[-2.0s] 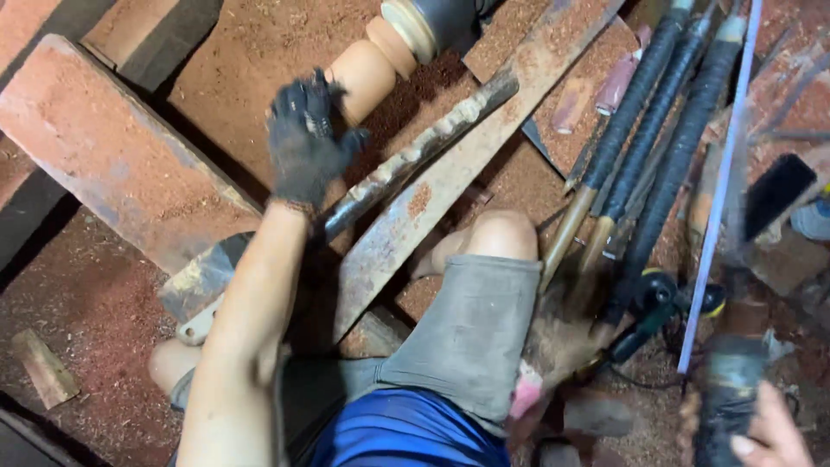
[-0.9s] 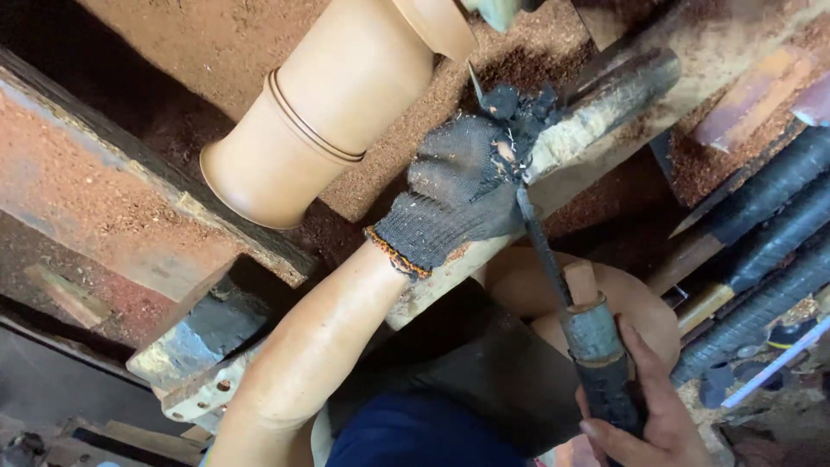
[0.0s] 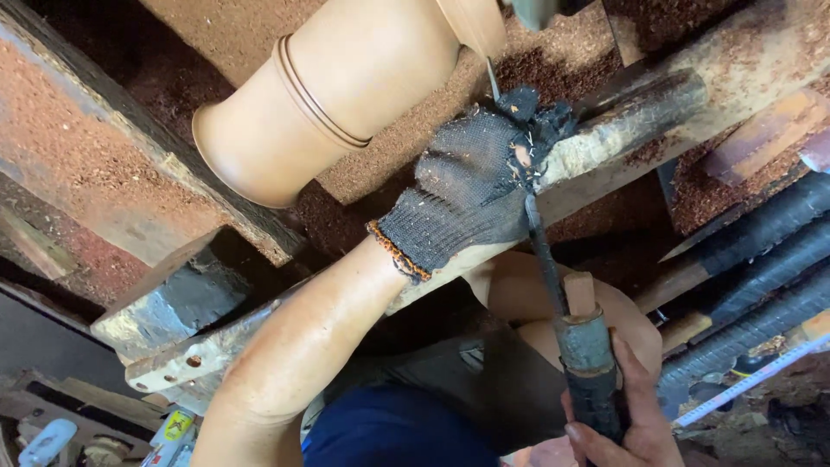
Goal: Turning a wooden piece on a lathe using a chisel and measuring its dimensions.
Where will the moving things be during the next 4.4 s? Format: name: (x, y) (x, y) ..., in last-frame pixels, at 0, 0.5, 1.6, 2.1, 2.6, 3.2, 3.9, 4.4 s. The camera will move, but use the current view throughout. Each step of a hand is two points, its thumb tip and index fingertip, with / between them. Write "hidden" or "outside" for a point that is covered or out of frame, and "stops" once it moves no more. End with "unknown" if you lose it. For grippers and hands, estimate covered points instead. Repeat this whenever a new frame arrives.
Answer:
left hand: (527, 182)/(528, 159) (530, 180)/(531, 152) (529, 171)/(547, 142) (537, 154)/(542, 149) (531, 158)/(526, 158) (525, 172)/(532, 155) (523, 180)/(534, 148) (519, 168)/(531, 147)

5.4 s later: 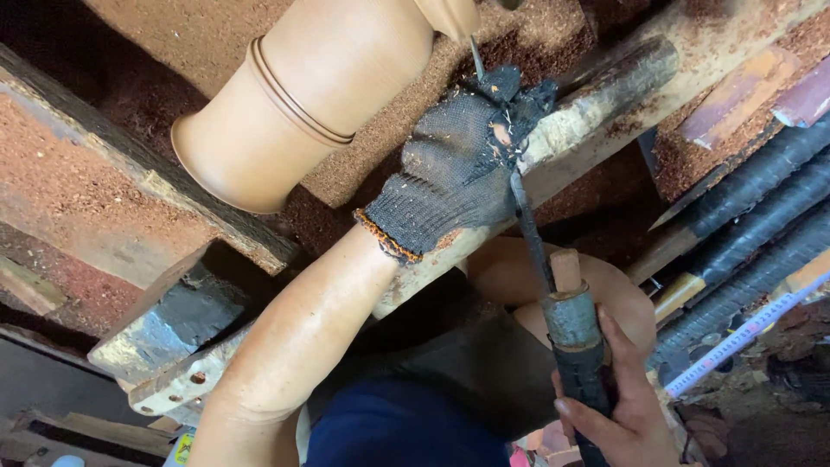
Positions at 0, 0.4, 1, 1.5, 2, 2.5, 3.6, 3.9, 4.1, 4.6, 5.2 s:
long turning chisel with black wrapped handle: (571, 318) (570, 319) (566, 326) (564, 328) (563, 325) (570, 323) (655, 326) (669, 321) (645, 318) (599, 308) (579, 299)
left hand: (430, 186)/(436, 176) (467, 169)/(478, 154) (494, 155)/(507, 138) (498, 160)/(513, 134) (495, 161)/(512, 134) (476, 175)/(476, 151) (436, 40)/(386, 18) unknown
right hand: (565, 405)/(601, 316) (568, 408)/(599, 314) (567, 412)/(601, 315) (567, 414)/(603, 322) (566, 411)/(603, 320) (571, 408)/(610, 318) (715, 396)/(678, 312) (724, 418)/(707, 331) (683, 412)/(697, 307) (637, 389)/(645, 295) (611, 381)/(624, 285)

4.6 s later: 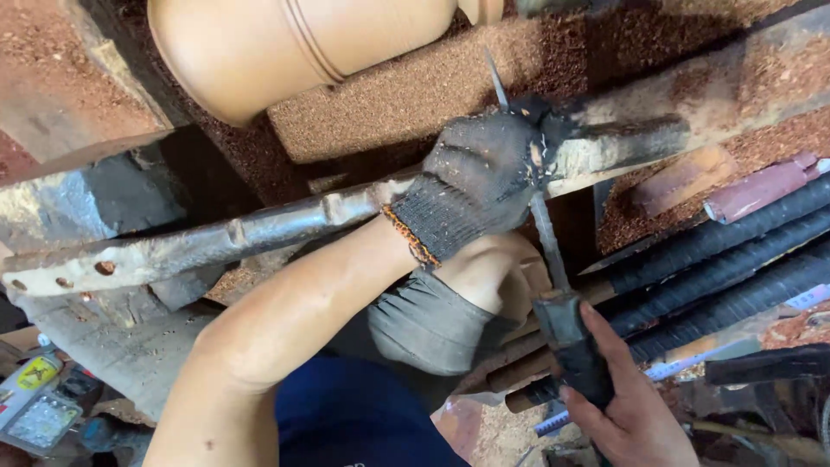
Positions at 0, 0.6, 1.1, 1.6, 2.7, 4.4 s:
long turning chisel with black wrapped handle: (560, 318) (553, 306) (552, 307) (558, 304) (557, 309) (541, 324)
left hand: (525, 176)/(532, 146) (527, 162)/(533, 139) (525, 158)/(524, 135) (503, 112)/(471, 101) (521, 139)/(508, 127) outside
right hand: (567, 395)/(591, 315) (553, 384)/(583, 302) (550, 388)/(581, 305) (549, 383)/(582, 301) (557, 385)/(584, 300) (539, 400)/(566, 318)

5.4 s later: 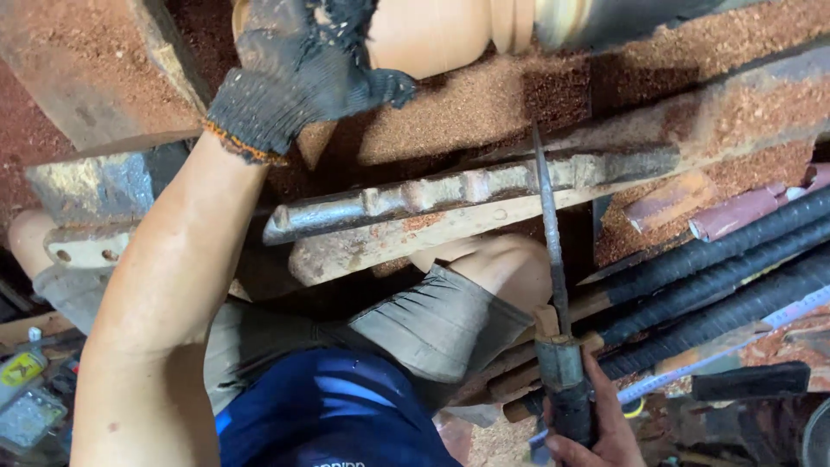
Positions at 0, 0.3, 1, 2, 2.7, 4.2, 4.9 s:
long turning chisel with black wrapped handle: (559, 361) (578, 355) (603, 301) (577, 288) (561, 294) (574, 300) (559, 301)
left hand: (404, 102)/(367, 5) (457, 82)/(415, 29) (526, 163)/(523, 147) (518, 173)/(508, 154) (518, 161)/(515, 143) (508, 166)/(511, 151) (508, 159)/(511, 144)
right hand: (549, 443)/(585, 357) (577, 430)/(610, 353) (618, 383)/(633, 295) (618, 370)/(617, 271) (584, 371)/(594, 284) (609, 386)/(615, 288) (585, 376)/(594, 294)

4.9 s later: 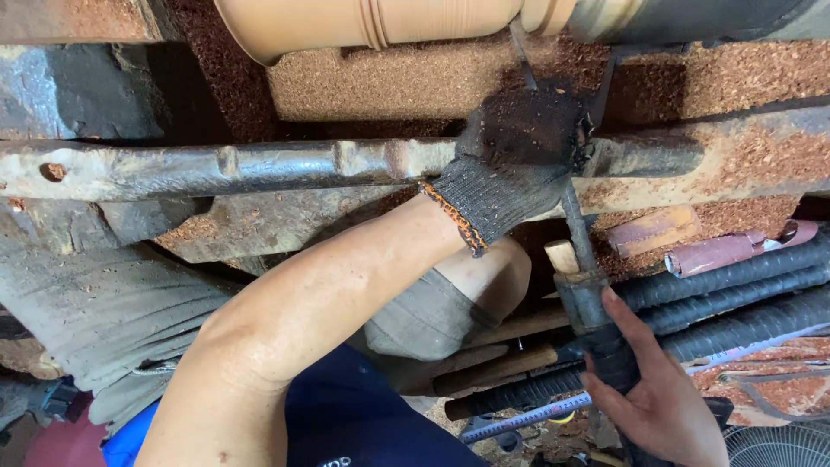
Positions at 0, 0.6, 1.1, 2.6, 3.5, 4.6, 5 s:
long turning chisel with black wrapped handle: (584, 298) (580, 300) (581, 298) (519, 306) stops
left hand: (564, 140)/(569, 123) (573, 138)/(573, 127) (565, 152)/(567, 131) (577, 202)/(605, 156) (565, 199)/(594, 156) (556, 185)/(563, 165) (555, 178)/(557, 166)
right hand: (588, 373)/(611, 295) (580, 375)/(609, 296) (584, 375)/(610, 295) (473, 384)/(499, 306) (471, 386)/(494, 309) (481, 388)/(505, 303) (484, 385)/(510, 300)

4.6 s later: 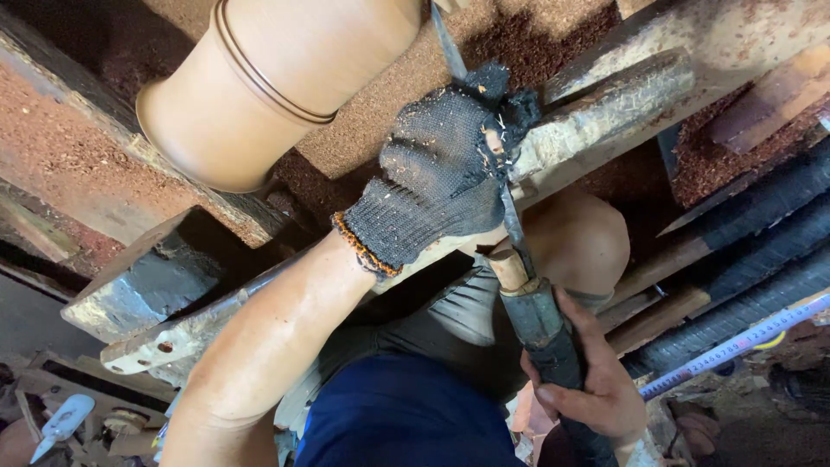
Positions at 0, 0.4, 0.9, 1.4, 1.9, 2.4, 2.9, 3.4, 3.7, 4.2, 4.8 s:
long turning chisel with black wrapped handle: (532, 311) (533, 310) (532, 309) (533, 309) (530, 310) (527, 305) (525, 305) (523, 304) (524, 303) (548, 301) (809, 331)
left hand: (504, 170)/(502, 143) (500, 162)/(496, 148) (504, 153)/(508, 130) (505, 148)/(505, 141) (502, 158)/(514, 128) (495, 170)/(501, 136) (496, 166)/(505, 133) (494, 165)/(495, 135) (495, 152)/(497, 132) (473, 108)/(438, 102) outside
right hand: (545, 394)/(559, 290) (544, 392)/(560, 287) (544, 392)/(564, 287) (544, 391)/(560, 287) (542, 389)/(561, 285) (538, 387)/(555, 280) (536, 385)/(555, 284) (535, 379)/(555, 283) (536, 377)/(555, 280) (557, 373)/(581, 278) (750, 383)/outside

